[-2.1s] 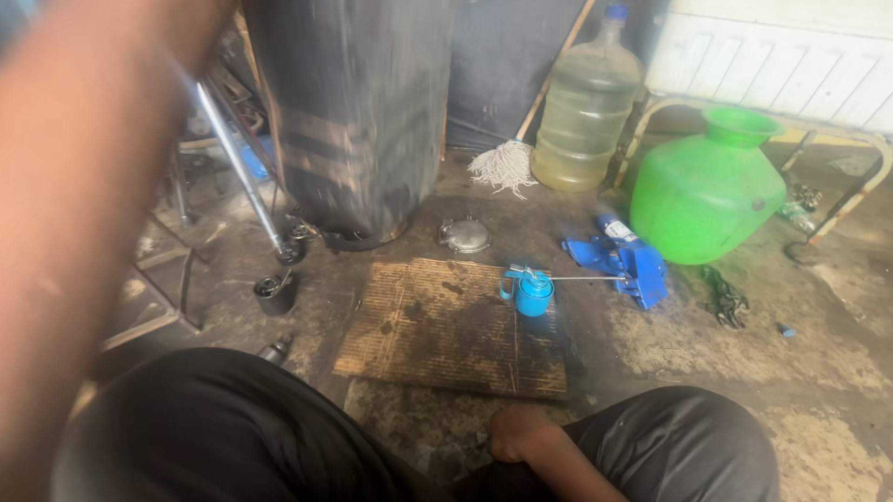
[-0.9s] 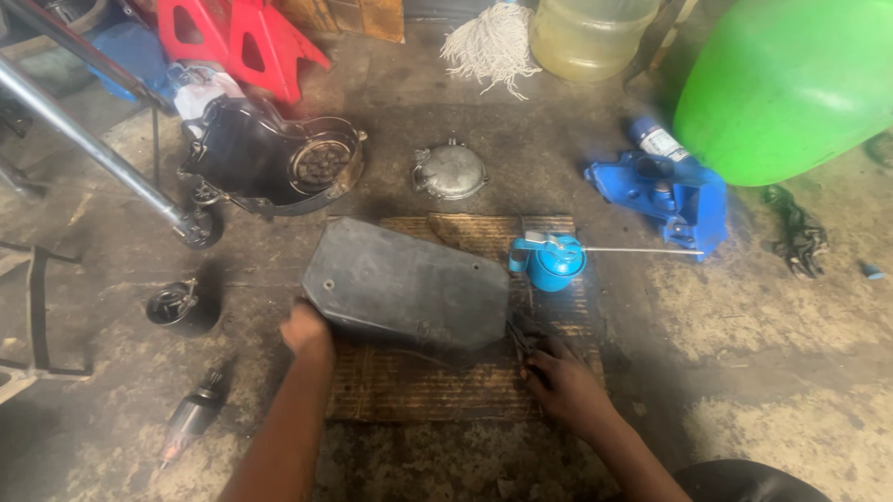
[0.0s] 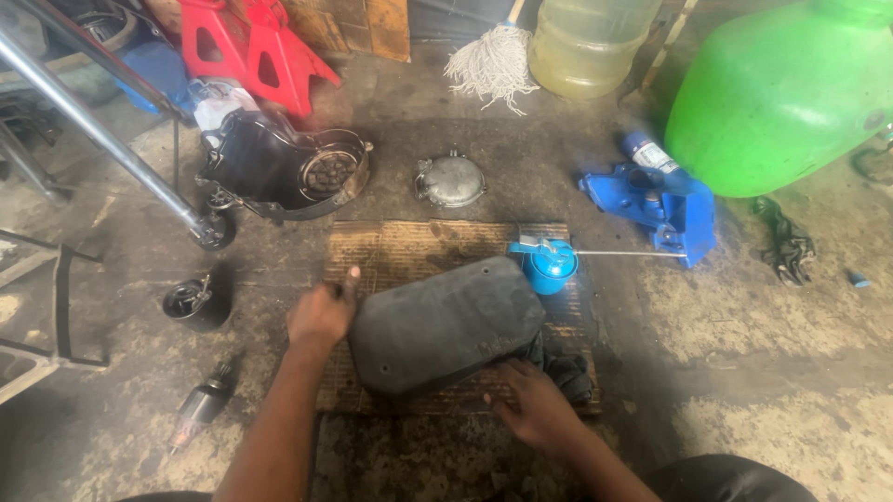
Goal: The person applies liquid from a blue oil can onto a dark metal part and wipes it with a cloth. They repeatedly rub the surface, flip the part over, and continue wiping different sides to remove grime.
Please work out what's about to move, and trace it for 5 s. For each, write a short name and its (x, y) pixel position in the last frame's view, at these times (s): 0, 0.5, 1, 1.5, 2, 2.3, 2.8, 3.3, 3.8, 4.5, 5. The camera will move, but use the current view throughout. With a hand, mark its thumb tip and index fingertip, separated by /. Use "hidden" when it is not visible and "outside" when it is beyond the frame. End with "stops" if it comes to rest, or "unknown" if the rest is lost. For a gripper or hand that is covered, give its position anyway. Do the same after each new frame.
blue oil can with long spout: (550, 266) (550, 266) (553, 277) (618, 317) (609, 313) (605, 313) (612, 318) (593, 326) (625, 351) (592, 360) (592, 360)
left hand: (357, 274)/(339, 289) (380, 294)/(366, 298) (371, 299)/(362, 299) (363, 305)/(357, 304) (365, 301)/(358, 301) (365, 299)/(358, 301) (364, 296)/(356, 297) (364, 297)/(358, 295) (360, 300)/(351, 300) stops
right hand: (488, 399)/(490, 371) (535, 308)/(541, 296) (553, 264)/(565, 251) (648, 300)/(670, 302) (644, 324)/(647, 321) (640, 318)/(637, 306) (650, 314)/(648, 308) (629, 299)/(624, 305) (668, 311)/(676, 319) (630, 321)/(626, 328) (628, 325)/(622, 321)

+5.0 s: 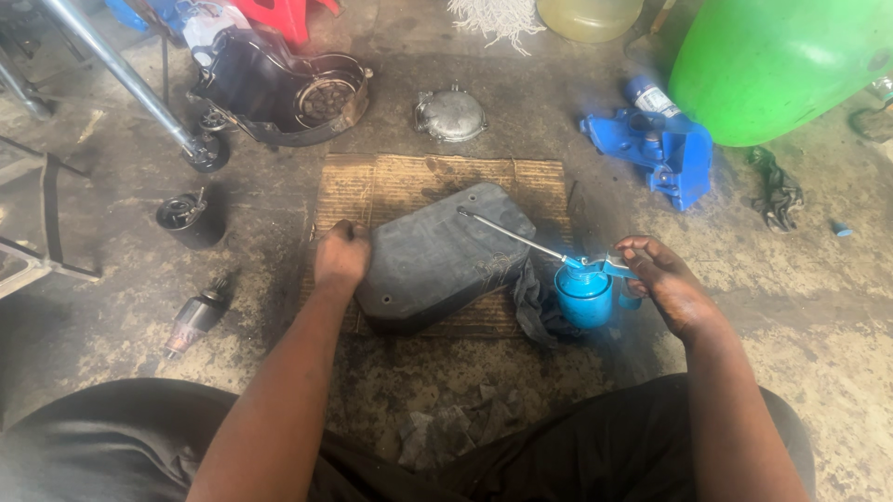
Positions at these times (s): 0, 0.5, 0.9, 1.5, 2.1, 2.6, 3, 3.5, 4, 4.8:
blue oil can with long spout: (585, 293) (586, 292) (581, 292) (580, 290) (570, 294) (564, 298) (562, 298) (561, 299) (568, 296) (604, 288)
left hand: (358, 224)/(353, 229) (359, 224)/(354, 228) (359, 226)/(355, 228) (359, 225)/(354, 230) (360, 223)/(354, 228) (360, 224)/(354, 228) (356, 224)/(354, 227) (346, 211)/(348, 223) (349, 212)/(343, 220) (355, 215)/(350, 221)
right hand: (624, 253)/(617, 252) (631, 251)/(627, 250) (623, 248)/(627, 248) (620, 248)/(629, 253) (610, 251)/(618, 258) (603, 254)/(611, 259) (596, 257)/(609, 263) (597, 254)/(610, 268) (610, 258)/(620, 261) (650, 249)/(661, 254)

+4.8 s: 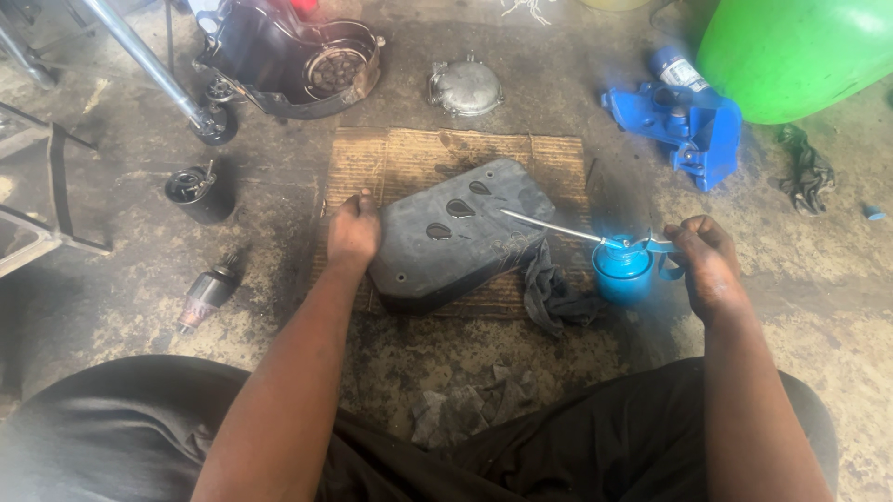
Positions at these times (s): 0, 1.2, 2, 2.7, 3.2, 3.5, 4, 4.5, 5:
blue oil can with long spout: (622, 271) (623, 270) (618, 278) (609, 281) (603, 285) (600, 285) (654, 239) (664, 257) (677, 262)
right hand: (673, 230)/(685, 236) (674, 231)/(688, 230) (666, 243)/(678, 239) (655, 247)/(664, 240) (642, 246)/(659, 243) (639, 247)/(656, 242) (764, 213)/(737, 225) (744, 256)/(736, 266) (545, 308)/(561, 272)

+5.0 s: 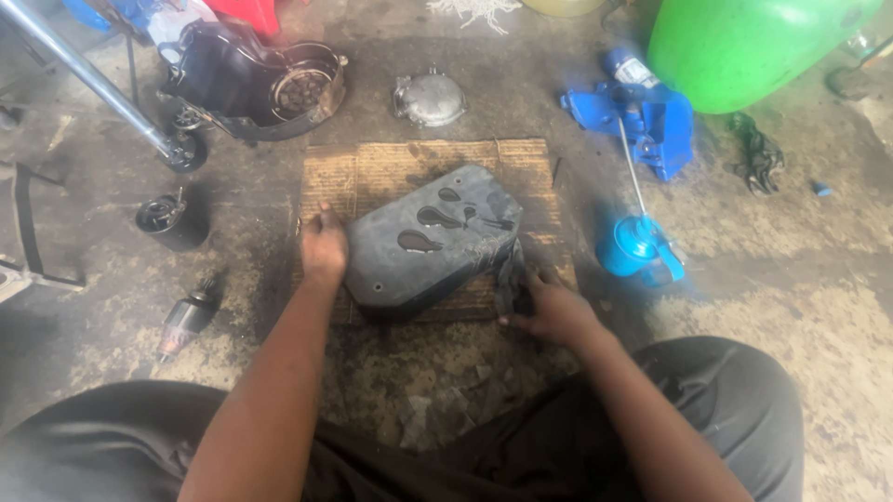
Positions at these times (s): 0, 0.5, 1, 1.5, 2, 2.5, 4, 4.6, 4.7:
dark grey wiping cloth: (515, 283) (559, 278) (582, 288) (627, 314) (547, 243) (503, 235) (509, 261) (455, 259) (446, 254)
left hand: (324, 206)/(325, 214) (470, 223)/(480, 215) (556, 220)/(540, 216) (571, 232)/(567, 231) (456, 351)/(428, 330) (380, 306)/(336, 220) (383, 318)/(337, 230) (383, 315)/(336, 223) (382, 315)/(335, 223)
right hand: (516, 304)/(529, 270) (602, 255)/(582, 237) (619, 231)/(598, 236) (636, 215)/(609, 209) (553, 260)/(546, 244) (525, 259)/(501, 242) (525, 300)/(512, 273) (459, 290)/(462, 279) (448, 291)/(449, 283)

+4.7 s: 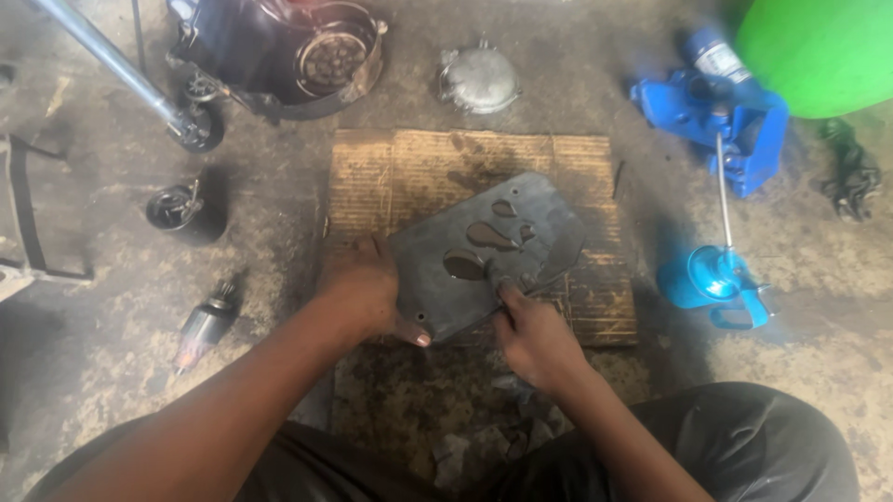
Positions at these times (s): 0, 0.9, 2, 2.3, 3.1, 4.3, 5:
dark grey wiping cloth: (502, 283) (500, 321) (544, 318) (488, 327) (458, 341) (570, 269) (546, 316)
left hand: (424, 352)/(369, 231) (424, 346)/(374, 229) (428, 343)/(373, 225) (425, 344)/(369, 224) (416, 344)/(369, 230) (393, 341)/(387, 233) (399, 341)/(387, 238)
right hand: (498, 323)/(499, 310) (530, 342)/(535, 338) (532, 327)/(536, 308) (515, 344)/(516, 338) (490, 375)/(492, 352) (546, 312)/(547, 288) (536, 316)/(530, 306)

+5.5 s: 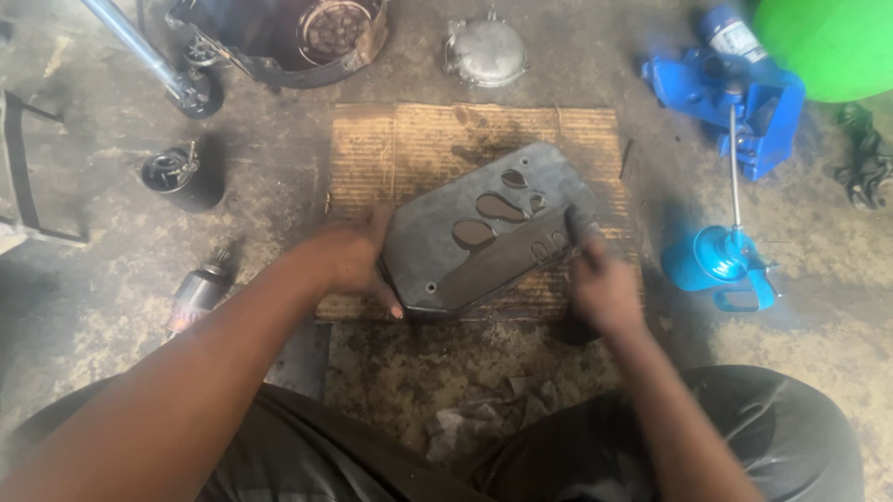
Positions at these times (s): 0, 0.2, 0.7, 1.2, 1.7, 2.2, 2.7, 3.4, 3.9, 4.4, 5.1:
dark grey metal cover: (487, 230) (489, 227) (482, 229) (491, 226) (487, 233) (486, 235) (490, 222) (496, 227) (496, 222) (505, 223) (511, 220)
dark grey wiping cloth: (579, 233) (439, 317) (472, 295) (574, 238) (588, 215) (581, 309) (440, 305) (518, 262) (556, 236) (521, 282) (552, 253)
left hand: (396, 318)/(386, 203) (395, 315)/(390, 200) (391, 314)/(386, 196) (399, 316)/(391, 202) (397, 316)/(387, 202) (393, 317)/(385, 211) (399, 311)/(391, 204) (409, 313)/(395, 199) (413, 315)/(396, 196) (419, 312)/(404, 201) (431, 316)/(409, 200)
right hand: (566, 274)/(564, 273) (475, 354)/(477, 346) (500, 318)/(503, 314) (546, 286)/(548, 285) (567, 257)/(571, 252) (521, 315)/(520, 305) (476, 342)/(476, 326) (512, 312)/(509, 281) (535, 290)/(535, 280) (520, 317)/(518, 298) (538, 297)/(538, 283)

